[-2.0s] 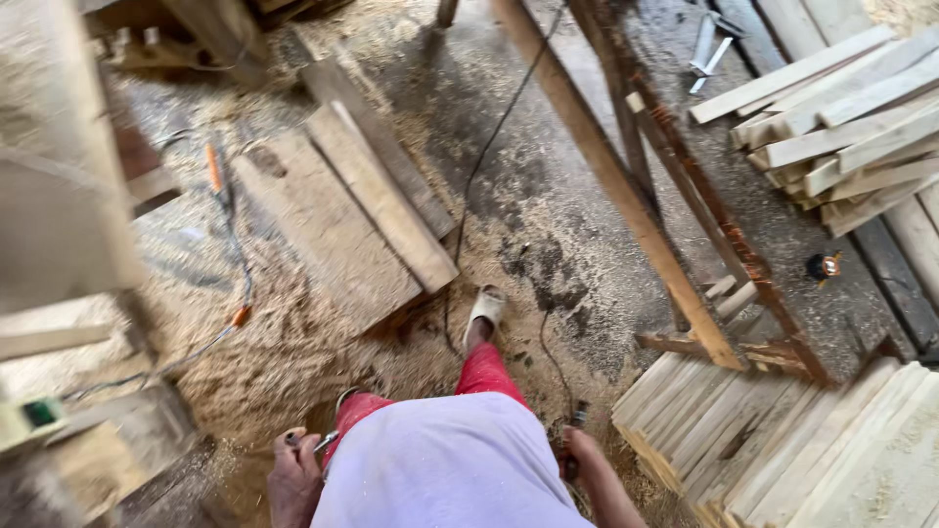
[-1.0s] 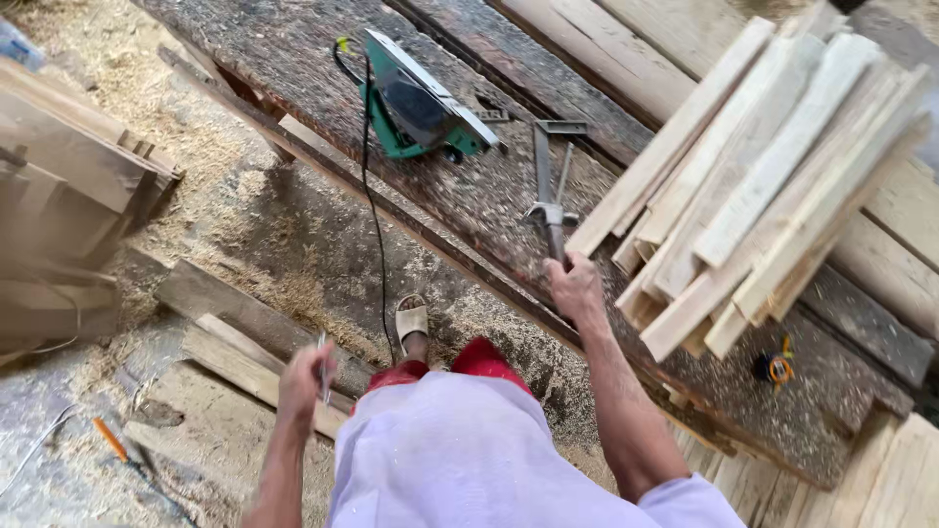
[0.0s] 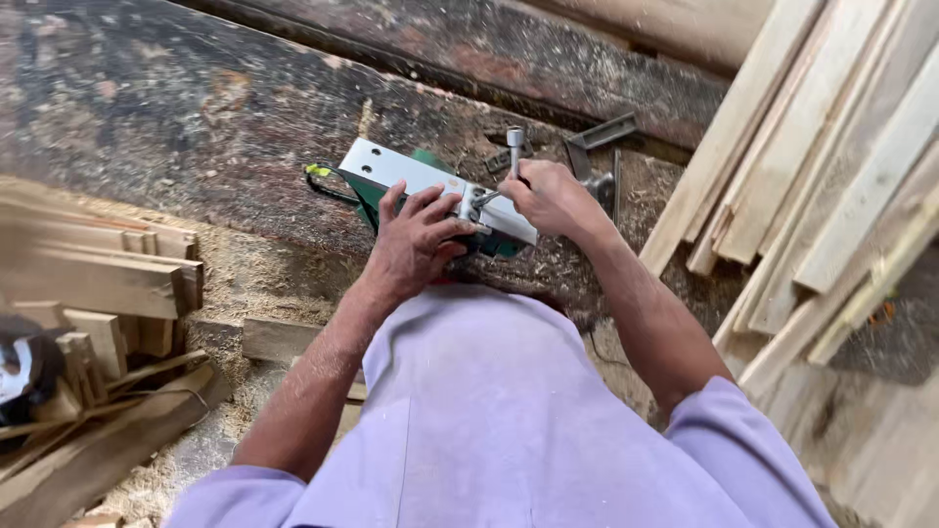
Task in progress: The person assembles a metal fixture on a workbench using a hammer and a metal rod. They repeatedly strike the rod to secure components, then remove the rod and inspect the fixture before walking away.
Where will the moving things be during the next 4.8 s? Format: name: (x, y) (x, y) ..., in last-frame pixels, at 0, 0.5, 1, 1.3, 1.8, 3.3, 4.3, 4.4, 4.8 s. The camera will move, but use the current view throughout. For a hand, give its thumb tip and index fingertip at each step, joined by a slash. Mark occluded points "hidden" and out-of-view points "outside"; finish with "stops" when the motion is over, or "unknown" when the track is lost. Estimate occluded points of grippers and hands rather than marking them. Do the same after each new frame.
Y-shaped socket wrench: (512, 169) (513, 184) (521, 201) (539, 212) (530, 209) (552, 248) (522, 189) (516, 195) (496, 189)
left hand: (462, 252)/(471, 226) (475, 268)/(478, 248) (478, 275)/(480, 256) (473, 279)/(473, 260) (472, 281)/(473, 263) (554, 212)/(555, 245) (498, 219)/(495, 199) (515, 214)/(511, 207) (498, 204)/(499, 201)
right hand: (505, 179)/(509, 189) (503, 192)/(515, 208) (514, 206)/(523, 218) (517, 211)/(530, 233) (511, 209)/(530, 225) (497, 249)/(505, 242) (495, 229)/(500, 221) (514, 234)/(518, 230) (518, 195)/(511, 206)

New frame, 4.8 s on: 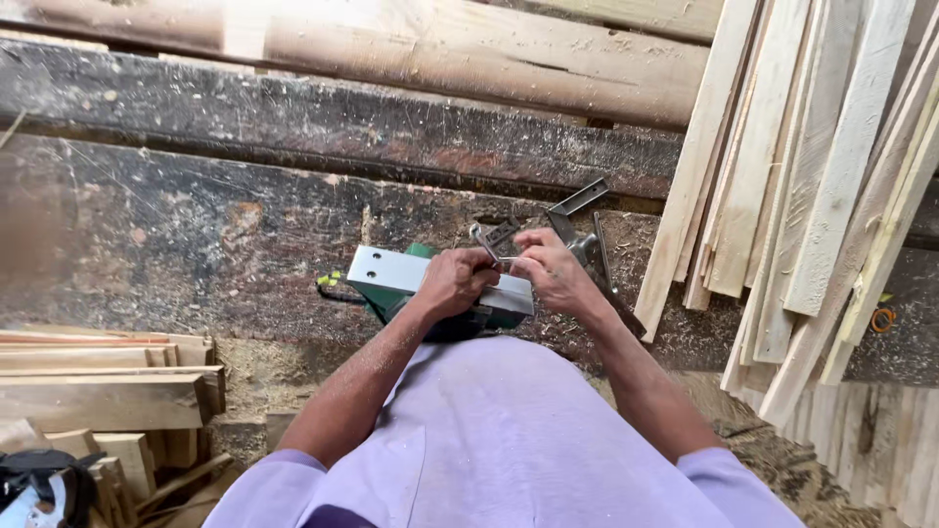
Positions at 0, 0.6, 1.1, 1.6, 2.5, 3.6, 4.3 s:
claw hammer with dark handle: (596, 270) (596, 270) (596, 270) (596, 270) (596, 270) (585, 274) (563, 268)
Y-shaped socket wrench: (494, 257) (471, 252) (489, 253) (491, 248) (507, 313) (539, 323) (539, 323)
T-handle socket wrench with long metal rod: (603, 252) (603, 252) (603, 252) (603, 252) (603, 252) (603, 252) (628, 266)
left hand: (499, 270)/(499, 266) (500, 274)/(492, 270) (498, 263)/(495, 265) (501, 259)/(495, 252) (495, 291)/(481, 276) (454, 351)/(453, 324) (459, 351)/(464, 331)
right hand: (516, 260)/(511, 270) (453, 216)/(457, 243) (505, 233)/(504, 256) (452, 236)/(472, 211) (483, 295)/(479, 300) (580, 284)/(601, 271) (610, 262)/(614, 274)

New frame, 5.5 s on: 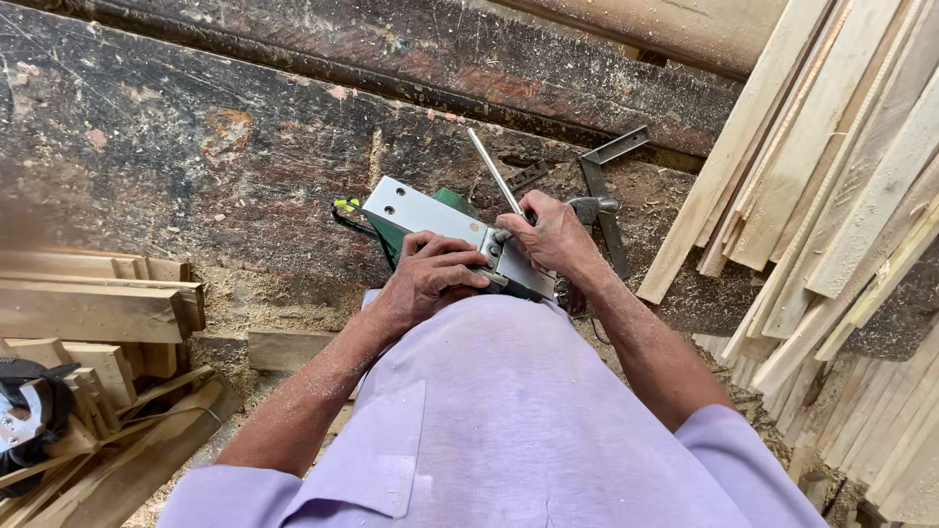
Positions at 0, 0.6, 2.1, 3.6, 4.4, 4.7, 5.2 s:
T-handle socket wrench with long metal rod: (508, 194) (492, 194) (497, 194) (487, 195) (491, 195) (494, 190) (505, 206)
left hand: (477, 298)/(487, 284) (478, 300)/(486, 287) (488, 128)/(462, 86) (467, 296)/(476, 284) (469, 294)/(480, 281) (472, 297)/(483, 285) (500, 229)/(498, 181)
right hand: (496, 216)/(511, 221) (490, 217)/(510, 216) (477, 200)/(497, 199) (480, 203)/(502, 213) (478, 195)/(492, 200) (491, 197)/(507, 205) (492, 208)/(506, 212)

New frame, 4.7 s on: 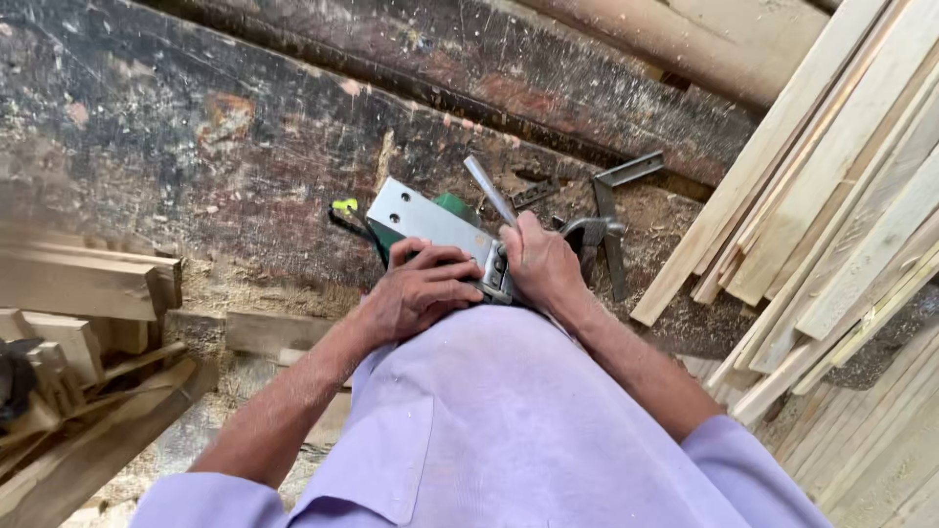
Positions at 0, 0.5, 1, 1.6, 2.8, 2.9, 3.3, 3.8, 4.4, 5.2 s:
green electric planer: (443, 242) (446, 263) (444, 261) (453, 256) (436, 239) (437, 237) (438, 236) (435, 242) stops
T-handle socket wrench with long metal rod: (502, 205) (511, 224) (497, 225) (480, 231) (484, 204) (491, 197) (489, 196) (493, 201) (493, 199) (504, 220)
left hand: (468, 307)/(480, 297) (502, 243)/(504, 194) (488, 255)/(473, 187) (475, 255)/(454, 211) (474, 309)/(476, 287) (472, 310)/(474, 290) (472, 309)/(475, 288) (507, 217)/(493, 181) (510, 235)/(513, 231) (504, 244)/(516, 225)
right hand: (497, 211)/(511, 219) (497, 221)/(510, 226) (495, 229)/(507, 234) (476, 226)/(485, 227) (479, 215)/(491, 215) (476, 210)/(485, 210) (479, 214)/(494, 213) (491, 205)/(487, 172) (492, 203)/(498, 161) (577, 223)/(573, 221)

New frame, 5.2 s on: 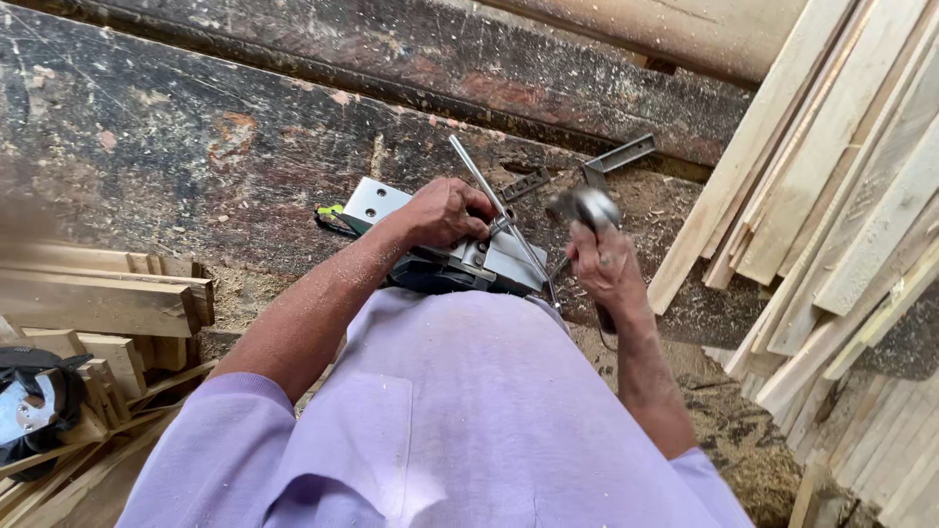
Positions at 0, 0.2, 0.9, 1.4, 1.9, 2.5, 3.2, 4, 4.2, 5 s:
claw hammer with dark handle: (596, 232) (580, 209) (583, 213) (604, 242) stops
green electric planer: (437, 239) (438, 239) (439, 242) (441, 244) (425, 243) (425, 243) (398, 222) (428, 243) stops
T-handle socket wrench with long metal rod: (502, 214) (503, 214) (502, 213) (500, 212) (493, 198) (500, 237) (563, 207) (531, 331) (521, 354) (493, 197)
left hand: (503, 237)/(515, 218) (502, 234)/(514, 217) (506, 237)/(509, 220) (495, 226)/(513, 220) (459, 74)/(478, 122) (450, 160)/(464, 205) (461, 301)/(467, 220) (533, 395)/(527, 371) (516, 367)/(505, 320) (454, 304)/(460, 287)
right hand: (578, 213)/(575, 212) (564, 208)/(558, 229) (566, 210)/(569, 207) (533, 187)/(548, 193) (487, 202)/(501, 220) (499, 241)/(503, 239) (538, 231)/(544, 233) (541, 357)/(548, 305) (523, 358)/(509, 340) (497, 212)/(502, 219)

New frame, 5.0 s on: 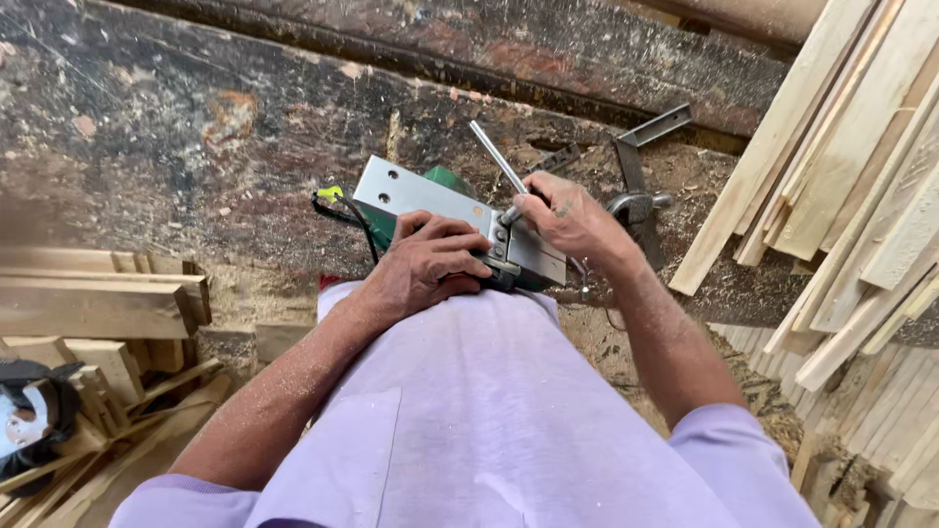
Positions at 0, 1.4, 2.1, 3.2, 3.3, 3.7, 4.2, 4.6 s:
claw hammer with dark handle: (632, 217) (632, 217) (632, 217) (628, 185) (600, 196) (589, 193) (608, 192) (639, 216)
left hand: (477, 295)/(483, 276) (486, 240)/(477, 231) (523, 232)/(519, 207) (521, 216)/(514, 213) stops
right hand: (519, 194)/(522, 202) (503, 196)/(521, 196) (514, 208)/(531, 172) (606, 186)/(597, 209) (582, 190)/(582, 213) (579, 185)/(583, 209) (584, 183)/(583, 202) (638, 196)/(659, 200)

